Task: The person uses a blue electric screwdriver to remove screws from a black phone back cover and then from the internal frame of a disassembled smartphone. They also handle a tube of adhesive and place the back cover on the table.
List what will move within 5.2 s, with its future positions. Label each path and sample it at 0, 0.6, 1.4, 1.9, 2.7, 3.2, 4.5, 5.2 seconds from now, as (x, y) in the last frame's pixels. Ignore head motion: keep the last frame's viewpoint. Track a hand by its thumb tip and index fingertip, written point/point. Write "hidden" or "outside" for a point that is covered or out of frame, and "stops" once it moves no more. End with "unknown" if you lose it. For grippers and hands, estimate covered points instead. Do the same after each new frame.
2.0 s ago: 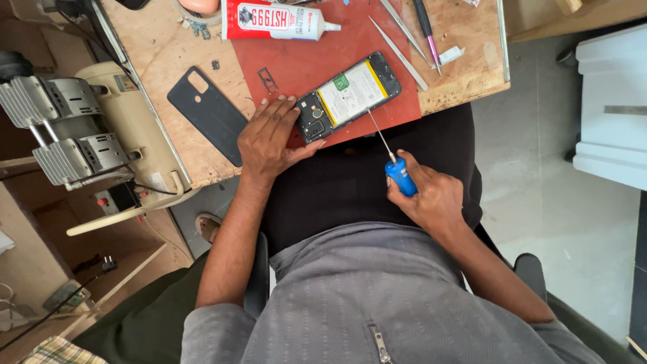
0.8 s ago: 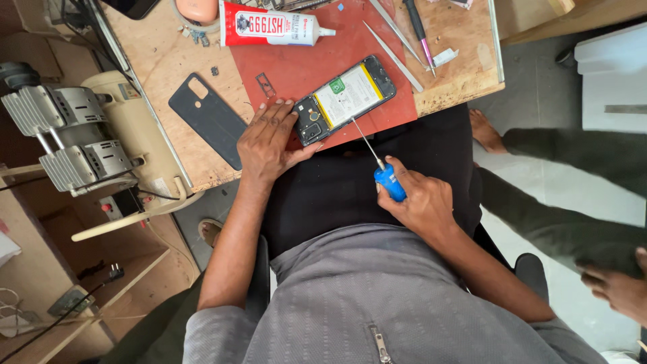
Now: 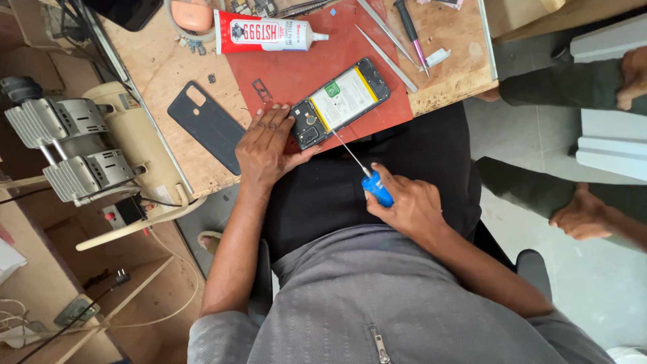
blue electric screwdriver: (374, 184) (395, 175) (412, 163) (411, 162) (411, 162) (411, 161) (402, 168) (403, 169)
right hand: (371, 192)/(378, 162) (390, 182)/(399, 153) (403, 171)/(415, 144) (403, 170)/(414, 141) (404, 169)/(415, 140) (403, 167)/(414, 138) (395, 176)/(405, 146) (395, 177)/(404, 148)

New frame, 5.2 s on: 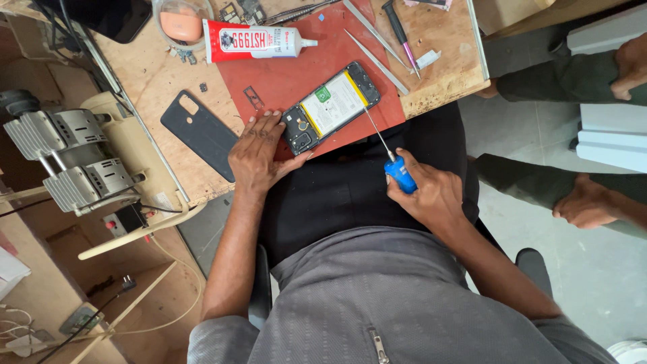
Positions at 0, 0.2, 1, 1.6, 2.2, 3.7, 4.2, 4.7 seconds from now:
blue electric screwdriver: (397, 170) (392, 172) (394, 174) (395, 173) (423, 160) (424, 161) (382, 137) (369, 123)
opened smartphone with exposed battery: (330, 107) (329, 106) (329, 108) (329, 108) (330, 107) (332, 118) (344, 113) (344, 112)
left hand: (309, 147)/(280, 123) (309, 147)/(279, 123) (309, 148)/(279, 123) (310, 148)/(280, 124) (307, 151)/(277, 124) (314, 111)/(302, 103) (331, 141)/(317, 112) (334, 153)/(321, 118)
right hand: (389, 178)/(398, 149) (387, 178)/(396, 149) (387, 181)/(397, 151) (390, 179)/(399, 150) (417, 169)/(427, 137) (423, 164)/(419, 140) (381, 145)/(383, 112) (364, 132)/(371, 103)

